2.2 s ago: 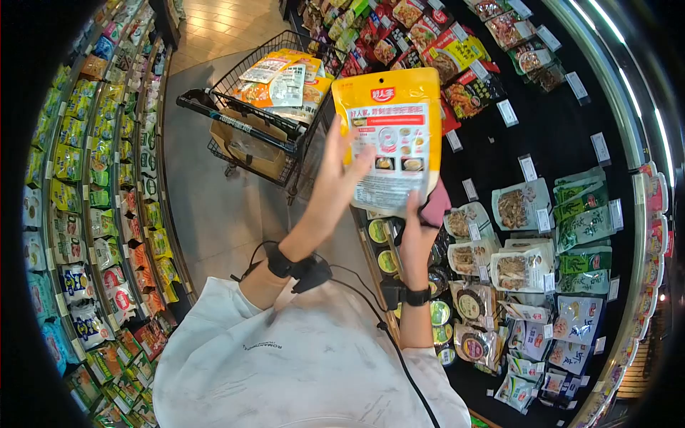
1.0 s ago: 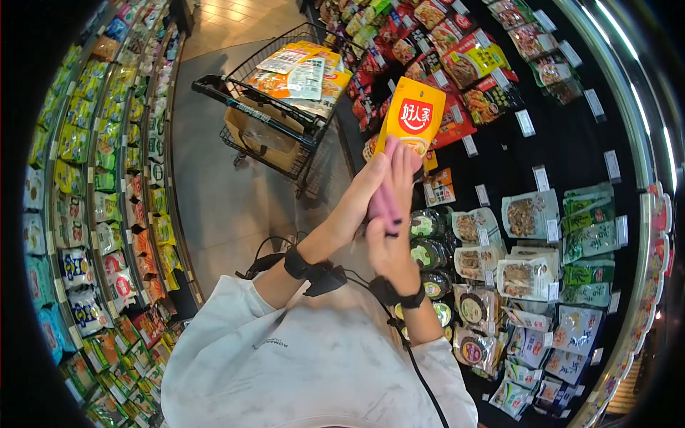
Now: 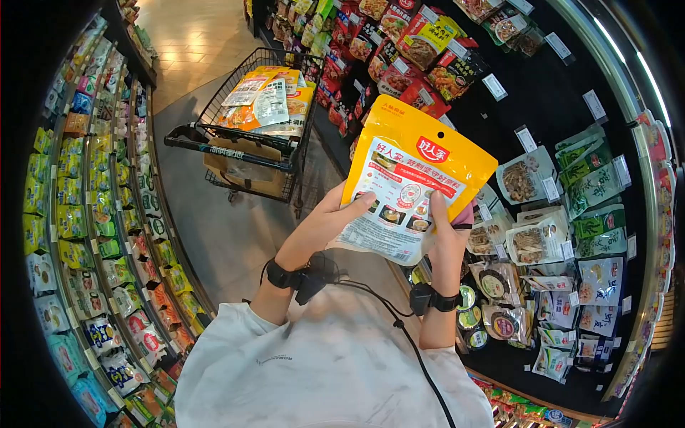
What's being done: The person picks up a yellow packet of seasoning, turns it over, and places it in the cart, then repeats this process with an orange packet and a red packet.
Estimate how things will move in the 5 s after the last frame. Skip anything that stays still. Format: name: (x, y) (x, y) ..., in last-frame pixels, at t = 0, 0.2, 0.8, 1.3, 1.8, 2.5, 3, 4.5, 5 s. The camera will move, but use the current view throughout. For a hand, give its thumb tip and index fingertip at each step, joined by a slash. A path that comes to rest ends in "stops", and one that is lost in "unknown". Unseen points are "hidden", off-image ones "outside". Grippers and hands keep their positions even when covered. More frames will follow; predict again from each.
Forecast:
yellow Haorenjia seasoning packet: (415, 180) (419, 179) (424, 186) (436, 174) (403, 201) (406, 172) (328, 100) (274, 73) (274, 73)
yellow Haorenjia seasoning packet: (411, 148) (411, 148) (411, 148) (411, 148) (411, 148) (411, 148) (411, 148) hidden (370, 156)
pink cleaning cloth: (464, 215) (471, 217) (495, 228) (476, 234) (503, 253) (468, 204) (347, 82) (409, 155) (377, 159)
left hand: (373, 199)/(382, 188) (377, 200)/(388, 189) (406, 213)/(412, 199) (460, 250)/(488, 212) (476, 247)/(464, 213) (447, 187)/(443, 172) (282, 118)/(276, 101) (363, 145)/(361, 145) (351, 115)/(342, 112)
right hand: (438, 195)/(443, 182) (444, 196)/(453, 182) (471, 209)/(481, 194) (459, 239)/(485, 205) (499, 239)/(492, 230) (462, 201)/(455, 192) (333, 81)/(331, 83) (411, 151)/(413, 152) (380, 151)/(381, 147)

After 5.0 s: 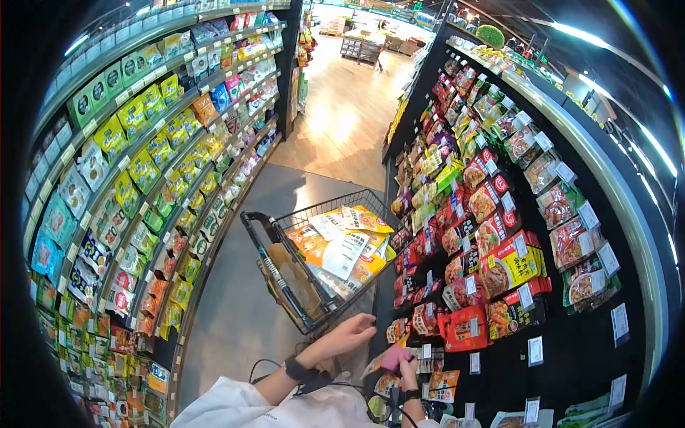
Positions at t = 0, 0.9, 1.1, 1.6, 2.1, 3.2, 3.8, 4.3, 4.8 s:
yellow Haorenjia seasoning packet: (386, 358) (374, 312) (365, 307) (342, 315) (336, 283) (309, 277) (418, 273) (339, 226) (339, 226)
pink cleaning cloth: (395, 360) (396, 309) (386, 291) (383, 303) (373, 325) (348, 345) (409, 322) (355, 313) (399, 408)
left hand: (377, 334)/(377, 322) (363, 320)/(375, 283) (352, 324)/(368, 289) (347, 312)/(357, 308) (323, 286)/(344, 287) (286, 288)/(303, 281) (273, 306)/(277, 291) (273, 305)/(284, 295) (370, 330)/(376, 326)
right hand: (402, 355)/(407, 351) (381, 317)/(402, 299) (365, 302)/(385, 276) (373, 313)/(387, 290) (358, 325)/(366, 307) (340, 339)/(340, 325) (389, 312)/(396, 303) (356, 310)/(358, 304) (399, 407)/(401, 408)

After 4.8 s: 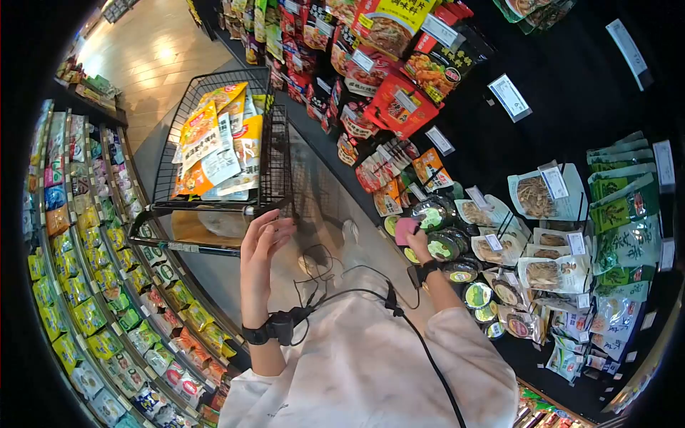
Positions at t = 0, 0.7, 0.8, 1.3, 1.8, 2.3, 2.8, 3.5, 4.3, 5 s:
orange and white seasoning packet: (431, 169) (428, 167) (426, 170) (394, 216) (297, 185) (210, 238) (163, 251) (184, 255) (183, 266) (230, 271)
pink cleaning cloth: (407, 230) (438, 178) (435, 181) (402, 225) (329, 233) (228, 185) (176, 294) (233, 263) (182, 241) (189, 269)
left hand: (269, 227)/(276, 211) (323, 221)/(328, 215) (325, 221)/(328, 215) (288, 230)/(296, 213) (317, 271)/(253, 216) (171, 288)/(192, 255) (139, 301)/(143, 266) (167, 301)/(170, 272) (172, 311)/(171, 284) (202, 282)/(220, 252)
right hand: (406, 230)/(410, 228) (438, 180)/(442, 174) (437, 185)/(439, 181) (403, 222)/(404, 217) (332, 238)/(327, 218) (214, 233)/(226, 179) (196, 310)/(161, 291) (227, 253)/(209, 237) (184, 263)/(177, 223) (204, 288)/(184, 257)

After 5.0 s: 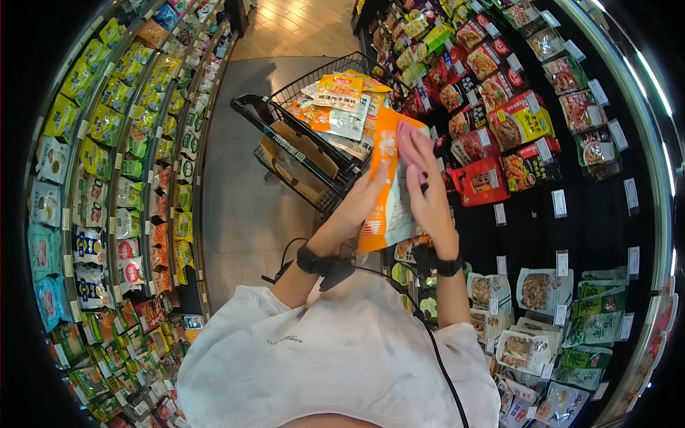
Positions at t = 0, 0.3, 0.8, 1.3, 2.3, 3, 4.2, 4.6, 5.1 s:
orange and white seasoning packet: (390, 180) (345, 160) (354, 152) (356, 110) (342, 114) stops
pink cleaning cloth: (412, 148) (370, 181) (391, 161) (388, 130) hidden hidden hidden hidden hidden
black wire shopping cart: (316, 131) (316, 131) (316, 131) (337, 125) (332, 121) (321, 114) (320, 109) stops
left hand: (381, 166)/(396, 163) (324, 145)/(349, 141) (358, 123)/(353, 118) (298, 126)/(261, 136) (286, 132)/(263, 125) (263, 111)/(246, 100) (264, 84)/(249, 74) stops
right hand: (414, 165)/(412, 140) (367, 205)/(363, 174) (379, 162)/(370, 162) (387, 122)/(383, 122) (388, 110)/(393, 115) (386, 117)/(386, 117) (381, 116)/(385, 118) (383, 108)/(387, 109) (389, 99)/(390, 103)

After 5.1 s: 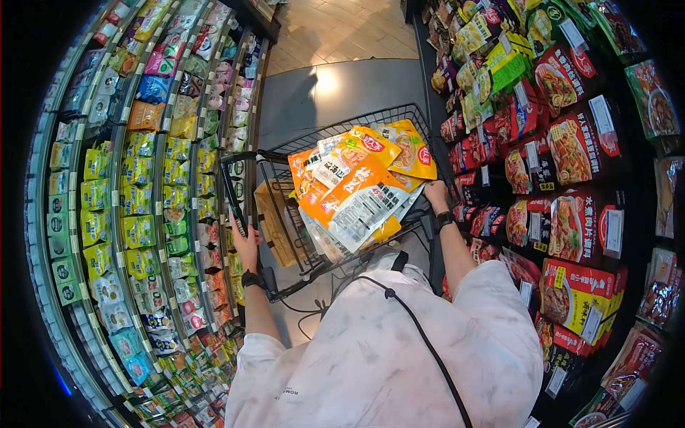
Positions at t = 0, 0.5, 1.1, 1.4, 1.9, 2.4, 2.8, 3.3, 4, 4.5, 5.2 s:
lime-yellow and black seasoning packet: hidden (437, 196) (392, 204) (279, 282) (251, 328) (359, 398) (399, 417) outside outside outside outside
left hand: (249, 225)/(230, 213) (250, 226)/(231, 213) (261, 241)/(233, 215) (284, 303)/(242, 275) (221, 322)/(239, 311) (296, 400)/(326, 388) outside/(378, 416) outside outside outside outside
right hand: (427, 184)/(429, 186) (445, 182)/(444, 187) (430, 201)/(418, 194) (293, 277)/(289, 261) (300, 377)/(301, 360) (393, 418)/(399, 411) (419, 427)/(428, 420) outside/(441, 417) outside outside outside

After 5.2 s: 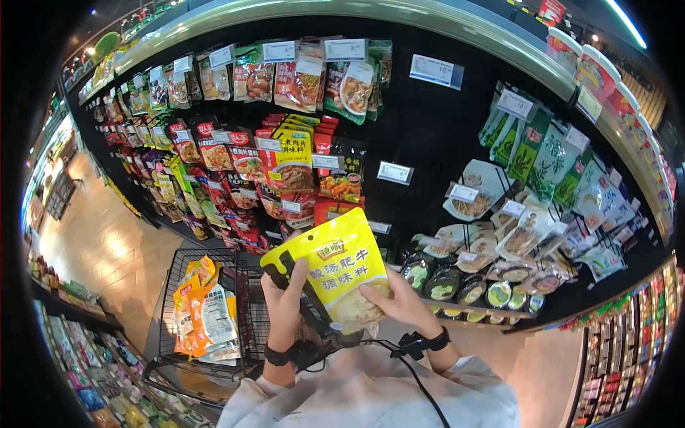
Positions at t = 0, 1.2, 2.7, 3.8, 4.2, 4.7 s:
lime-yellow and black seasoning packet: (330, 273) (447, 164) (426, 93) (422, 101) stops
left hand: (304, 263)/(295, 240) (435, 106)/(420, 94) (350, 173)/(358, 148) (280, 263)/(281, 256) (272, 336)/(269, 327) (235, 388)/(234, 378)
right hand: (363, 291)/(359, 270) (460, 166)/(472, 138) (435, 85)/(441, 73) (381, 330)/(390, 330) (376, 348)/(384, 342) (363, 361)/(369, 357)

